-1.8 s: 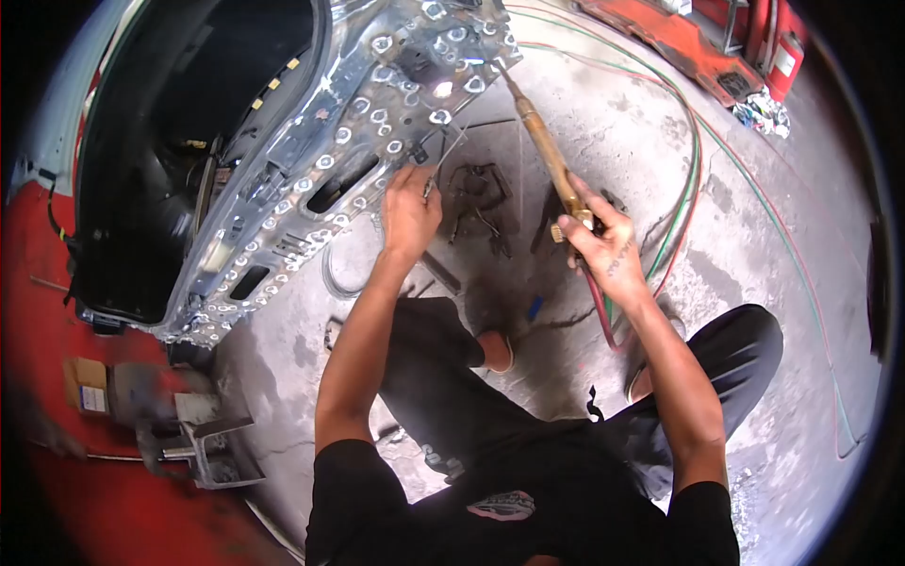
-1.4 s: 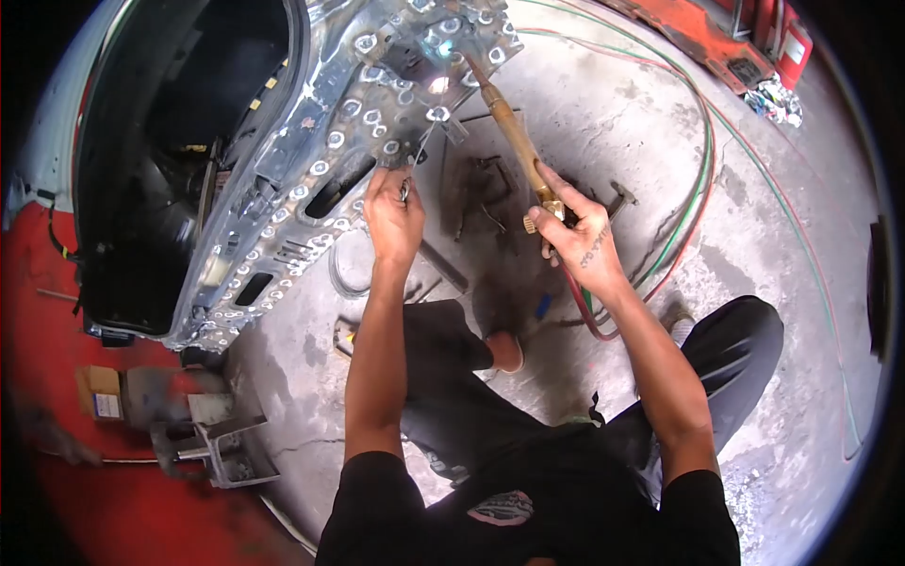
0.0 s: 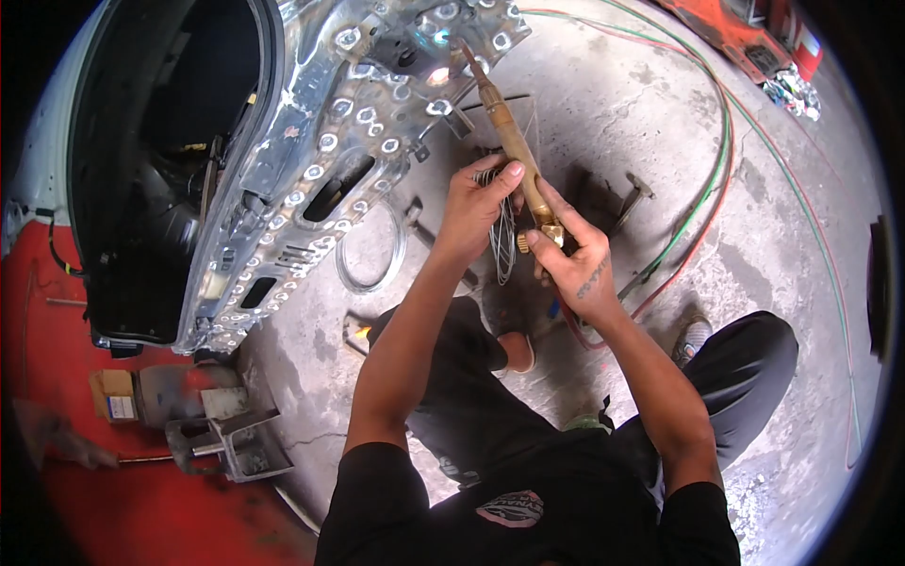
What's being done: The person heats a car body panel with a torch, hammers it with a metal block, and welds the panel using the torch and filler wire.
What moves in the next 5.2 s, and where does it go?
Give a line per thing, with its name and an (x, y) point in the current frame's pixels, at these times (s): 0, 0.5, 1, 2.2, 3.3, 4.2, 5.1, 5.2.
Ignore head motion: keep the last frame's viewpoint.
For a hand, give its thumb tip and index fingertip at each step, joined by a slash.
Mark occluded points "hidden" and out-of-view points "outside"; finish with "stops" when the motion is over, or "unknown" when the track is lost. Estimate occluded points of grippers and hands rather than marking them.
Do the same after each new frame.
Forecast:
brass gas welding torch: (513, 141) (510, 142) (508, 143) (509, 145) (510, 165) (538, 209) (548, 243) (549, 246)
bundle of filler wire: (499, 205) (497, 206) (498, 207) (500, 207) (498, 220) (517, 260) (523, 308) (523, 312)
metal hammer: (629, 205) (629, 205) (629, 205) (629, 205) (629, 205) (632, 208) (494, 81) (496, 82)
left hand: (520, 165)/(528, 168) (519, 166)/(526, 167) (517, 164)/(522, 163) (519, 162)/(524, 162) (512, 163)/(519, 166) (551, 233)/(547, 240) (561, 254)/(553, 268) (562, 259)/(553, 272)
right hand: (528, 239)/(536, 188) (527, 240)/(534, 187) (524, 244)/(531, 190) (521, 247)/(531, 193) (519, 257)/(528, 198) (609, 231)/(629, 224) (518, 109)/(531, 109) (516, 108)/(528, 109)

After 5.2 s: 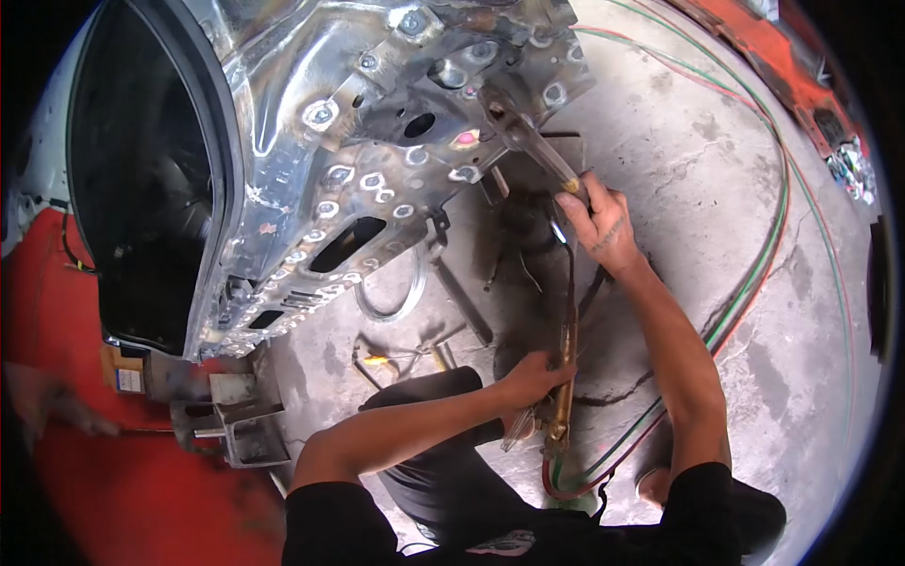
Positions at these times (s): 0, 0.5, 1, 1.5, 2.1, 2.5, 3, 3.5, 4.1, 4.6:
brass gas welding torch: (567, 348) (572, 348) (573, 346) (569, 347) (571, 352) (572, 349) (576, 344) (600, 323) (639, 369) (589, 347)
bundle of filler wire: (523, 415) (524, 420) (523, 419) (519, 419) (521, 421) (523, 421) (525, 418) (538, 397) (520, 401) (433, 349)
metal hammer: (540, 150) (530, 148) (511, 126) (563, 163) (522, 141) (526, 131) (656, 199) (664, 285) stops
left hand: (576, 369)/(565, 373) (582, 372)/(570, 378) (579, 372)/(571, 373) (576, 371)/(570, 370) (578, 371)/(570, 375) (577, 366)/(569, 370) (578, 372)/(570, 371) (602, 351)/(596, 348) (550, 361)/(562, 328) (444, 348)/(447, 328)
right hand: (560, 195)/(575, 196) (548, 182)/(569, 176) (540, 163)/(559, 150) (570, 198)/(585, 174) (537, 165)/(555, 150) (546, 160)/(562, 141) (650, 226)/(656, 221) (627, 332)/(630, 310) (590, 471)/(659, 400) (570, 452)/(610, 380)

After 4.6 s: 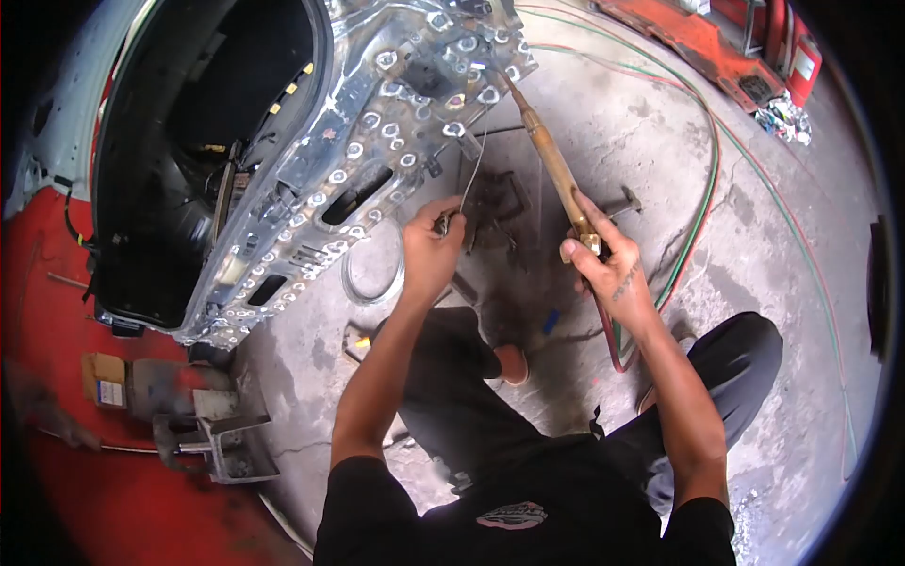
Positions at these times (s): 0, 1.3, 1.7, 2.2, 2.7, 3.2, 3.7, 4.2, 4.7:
brass gas welding torch: (553, 161) (533, 153) stops
bundle of filler wire: (447, 221) (422, 188) stops
left hand: (456, 217)/(457, 203) (430, 188)/(430, 175) stops
right hand: (566, 244)/(576, 195) (546, 232)/(552, 180) stops

